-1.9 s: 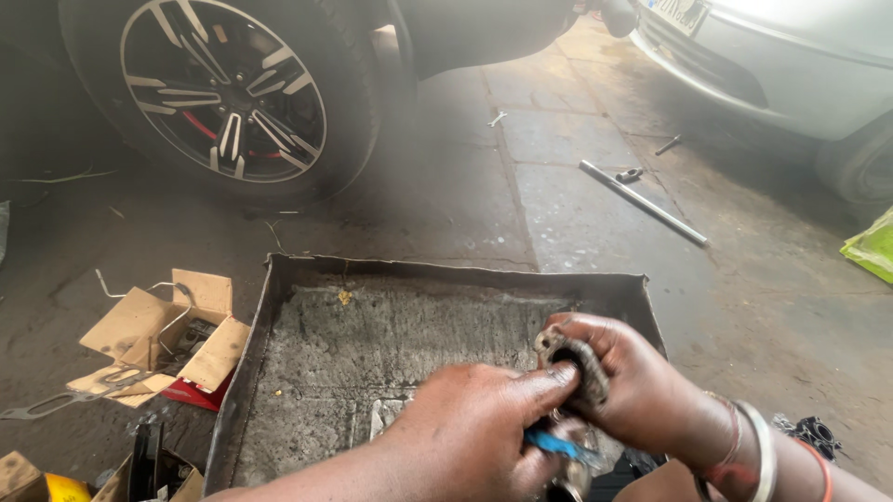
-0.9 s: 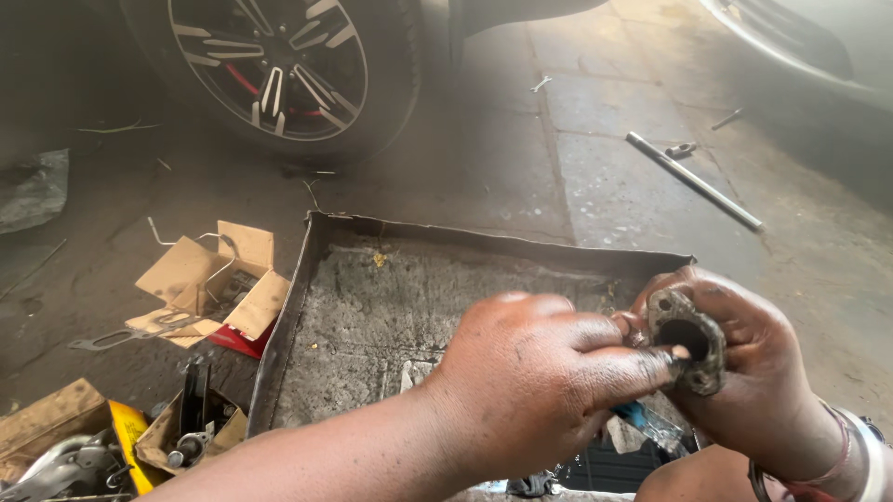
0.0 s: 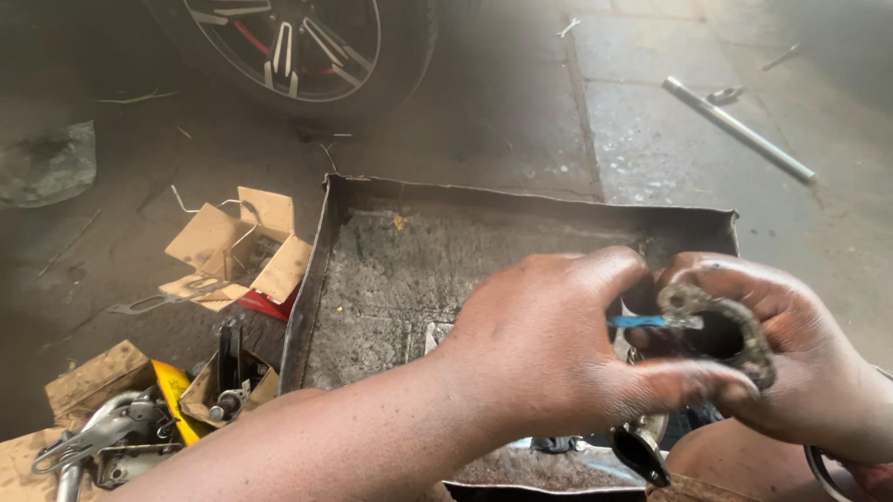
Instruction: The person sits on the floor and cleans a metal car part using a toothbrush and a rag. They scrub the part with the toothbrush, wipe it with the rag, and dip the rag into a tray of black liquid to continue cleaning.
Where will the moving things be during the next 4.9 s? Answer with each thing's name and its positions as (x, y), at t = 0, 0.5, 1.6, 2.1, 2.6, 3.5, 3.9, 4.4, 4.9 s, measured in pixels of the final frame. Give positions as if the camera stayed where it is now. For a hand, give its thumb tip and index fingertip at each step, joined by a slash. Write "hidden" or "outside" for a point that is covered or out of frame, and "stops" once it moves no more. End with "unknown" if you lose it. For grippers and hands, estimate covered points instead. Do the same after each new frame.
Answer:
flanged metal pipe: (716, 337) (709, 340) (700, 345) (708, 340) (705, 450) (698, 351) (671, 356) (653, 362) (644, 367)
blue scraper blade: (646, 322) (641, 322) (634, 328) (658, 325) (685, 379) (621, 309) (632, 367) (645, 403) (623, 375)
left hand: (720, 394)/(638, 319) (696, 397)/(647, 322) (700, 415)/(653, 321) (700, 404)/(636, 317) (692, 405)/(709, 369) (654, 346)/(635, 302) (664, 407)/(653, 339) (656, 425)/(640, 348) (617, 403)/(631, 358)
right hand: (690, 376)/(657, 302) (664, 373)/(659, 319) (655, 378)/(651, 326) (666, 378)/(649, 319) (643, 405)/(639, 354) (638, 368)/(629, 330) (639, 395)/(617, 345) (644, 403)/(630, 331) (618, 405)/(624, 339)

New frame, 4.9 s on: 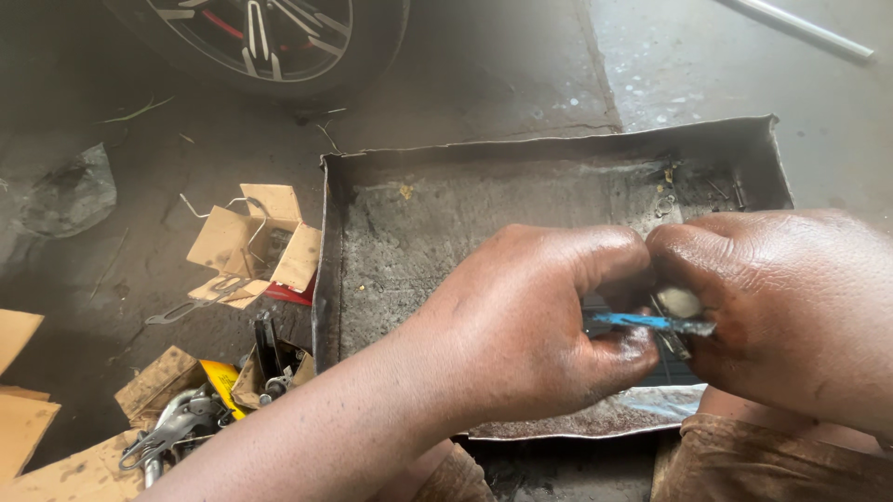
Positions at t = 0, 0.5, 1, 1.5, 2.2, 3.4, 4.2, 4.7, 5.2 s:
flanged metal pipe: (675, 307) (672, 316) (696, 285) (669, 319) (720, 282) (746, 249) (711, 300) (718, 296) (706, 305)
blue scraper blade: (645, 322) (629, 307) (623, 286) (610, 297) (662, 251) (647, 294) hidden hidden hidden
left hand: (639, 353)/(653, 303) (639, 330)/(635, 299) (662, 327)/(665, 214) (643, 349)/(643, 310) (591, 310)/(615, 265) (654, 337)/(660, 288) (659, 328)/(675, 271) (687, 371)/(691, 335) (671, 364)/(691, 337)
right hand: (650, 350)/(651, 280) (668, 337)/(659, 270) (675, 325)/(688, 247) (672, 304)/(666, 283) (705, 291)/(710, 240) (694, 260)/(719, 216) (652, 325)/(639, 208) (669, 341)/(639, 220) (671, 351)/(629, 239)

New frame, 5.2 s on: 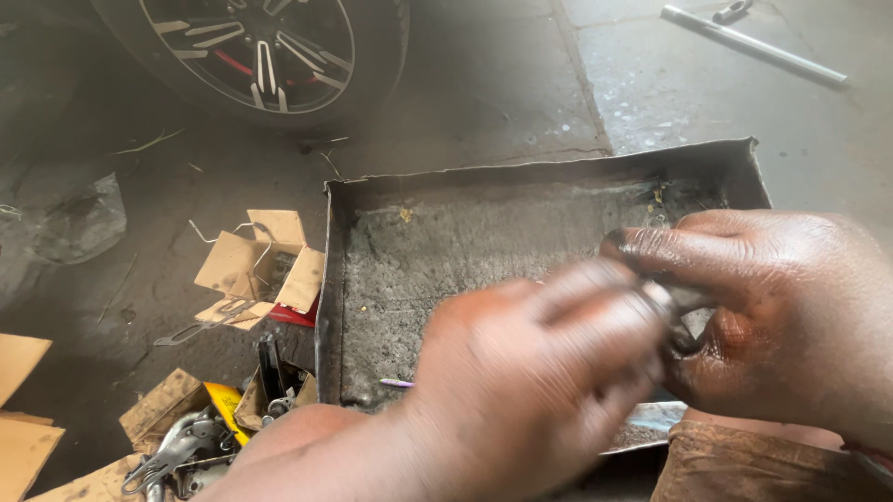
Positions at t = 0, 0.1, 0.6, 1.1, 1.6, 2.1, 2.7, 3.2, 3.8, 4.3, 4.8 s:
flanged metal pipe: (687, 315) (686, 313) (660, 316) (653, 319) (682, 279) (665, 309) (675, 348) (676, 348) (706, 353) (720, 371) (701, 352)
blue scraper blade: hidden hidden hidden hidden (626, 287) hidden hidden (588, 379) hidden hidden hidden
left hand: (648, 367)/(662, 341) (659, 377)/(675, 346) (626, 368)/(642, 341) (628, 368)/(650, 348) (612, 333)/(613, 285) (629, 356)/(640, 309) (641, 377)/(619, 356) (653, 377)/(650, 346) (686, 411)/(664, 385) (670, 421)/(655, 405) (656, 387)/(641, 364)
right hand: (657, 360)/(613, 255) (660, 360)/(619, 256) (646, 347)/(608, 270) (629, 368)/(595, 272) (646, 302)/(641, 216) (640, 328)/(638, 240) (635, 368)/(631, 266) (639, 367)/(626, 255) (662, 385)/(634, 241) (671, 412)/(641, 267) (628, 362)/(630, 252)

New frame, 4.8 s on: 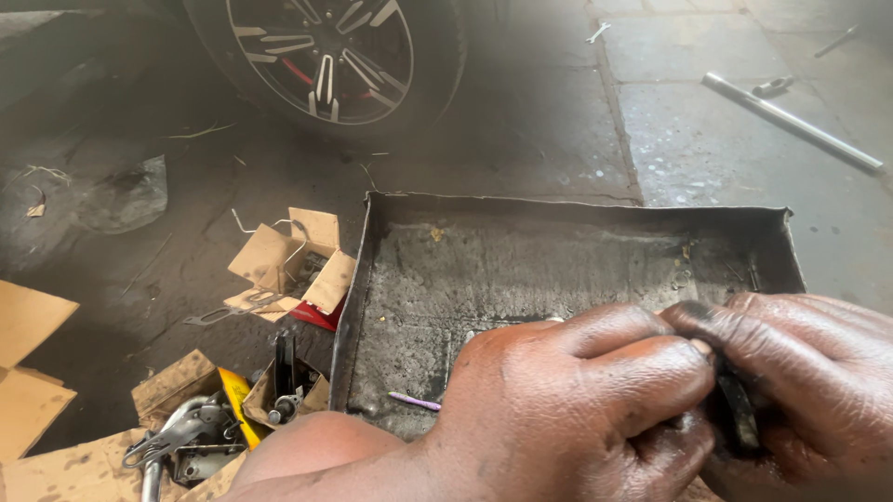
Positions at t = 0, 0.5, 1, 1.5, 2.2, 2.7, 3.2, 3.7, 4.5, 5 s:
flanged metal pipe: (735, 404) (725, 416) (725, 421) (743, 428) (735, 430) (719, 396) (698, 462) (697, 474) (696, 492) outside
blue scraper blade: hidden hidden hidden hidden hidden hidden hidden (449, 319) (568, 401) (609, 429)
left hand: (700, 428)/(688, 403) (692, 445)/(677, 415) (689, 450)/(679, 419) (691, 465)/(683, 444) (714, 454)/(715, 428) (694, 500)/(711, 441) outside/(647, 474) (606, 497)/(657, 456) outside/(662, 469) outside/(656, 471)
right hand: (657, 405)/(673, 297) (648, 423)/(669, 309) (646, 443)/(669, 319) (671, 454)/(668, 315) (652, 457)/(671, 317) (639, 449)/(664, 319) (642, 477)/(637, 396) outside/(616, 386) outside/(611, 395) outside/(605, 392)

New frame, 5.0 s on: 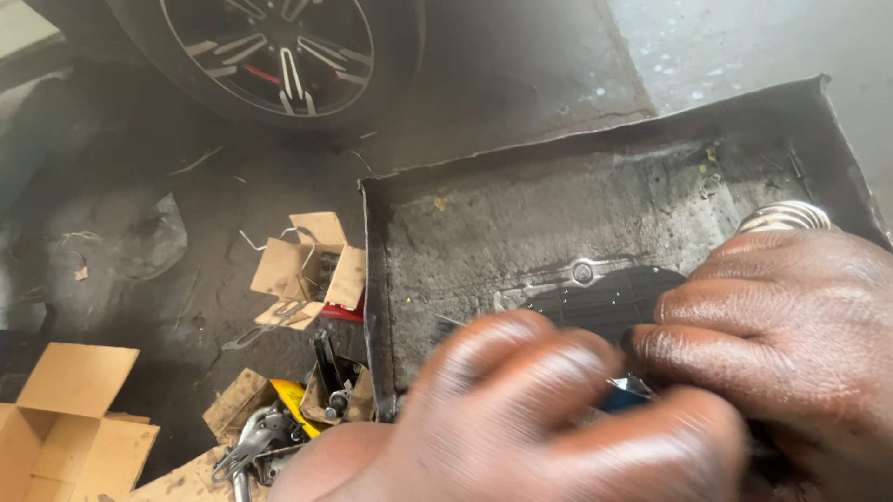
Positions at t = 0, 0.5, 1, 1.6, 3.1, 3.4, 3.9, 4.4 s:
flanged metal pipe: (760, 446) (717, 426) (702, 422) (729, 406) (832, 257) (817, 270) outside outside
blue scraper blade: (621, 399) (580, 380) (550, 364) hidden hidden (704, 288) outside hidden
left hand: (691, 487)/(678, 437) (652, 452)/(610, 443) (639, 443)/(634, 405) (682, 476)/(704, 420) (676, 342)/(694, 265) (699, 351)/(739, 278) (842, 343)/(840, 329) (753, 321)/(815, 196)
right hand: (687, 483)/(629, 344) (694, 436)/(625, 343) (687, 426)/(635, 342) (718, 427)/(672, 316) (760, 270)/(754, 229) outside/(770, 221) outside/(870, 193) outside

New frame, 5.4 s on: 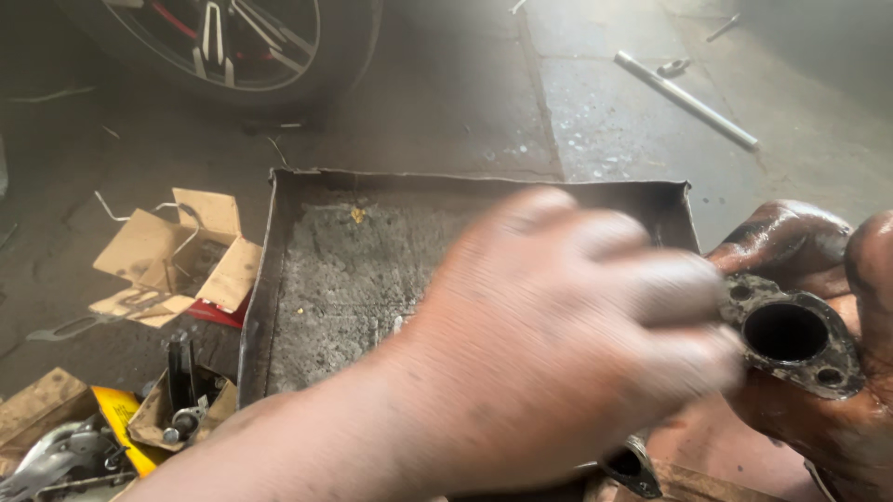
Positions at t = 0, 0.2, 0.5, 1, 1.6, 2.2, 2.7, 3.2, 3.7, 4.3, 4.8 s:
flanged metal pipe: (786, 335) (808, 334) (783, 341) (778, 340) (789, 359) (784, 316) (810, 307) (818, 272) (821, 335) (768, 297) (791, 275)
left hand: (686, 393)/(711, 382) (692, 381)/(701, 370) (682, 376)/(673, 349) (726, 364)/(758, 311) (751, 395)/(756, 372) (722, 343)/(764, 285) (773, 386)/(809, 335) (778, 388)/(813, 351) (820, 356)/(838, 293) (728, 338)/(745, 288) (781, 361)/(790, 304)
right hand: (783, 301)/(724, 289) (782, 290)/(724, 285) (846, 248)/(719, 286) (838, 238)/(705, 273) (820, 263)/(721, 278) (823, 252)/(748, 259) (793, 273)/(764, 250) (798, 259)/(786, 238) (780, 252)/(780, 228) (700, 289)/(731, 248) (713, 280)/(755, 237)

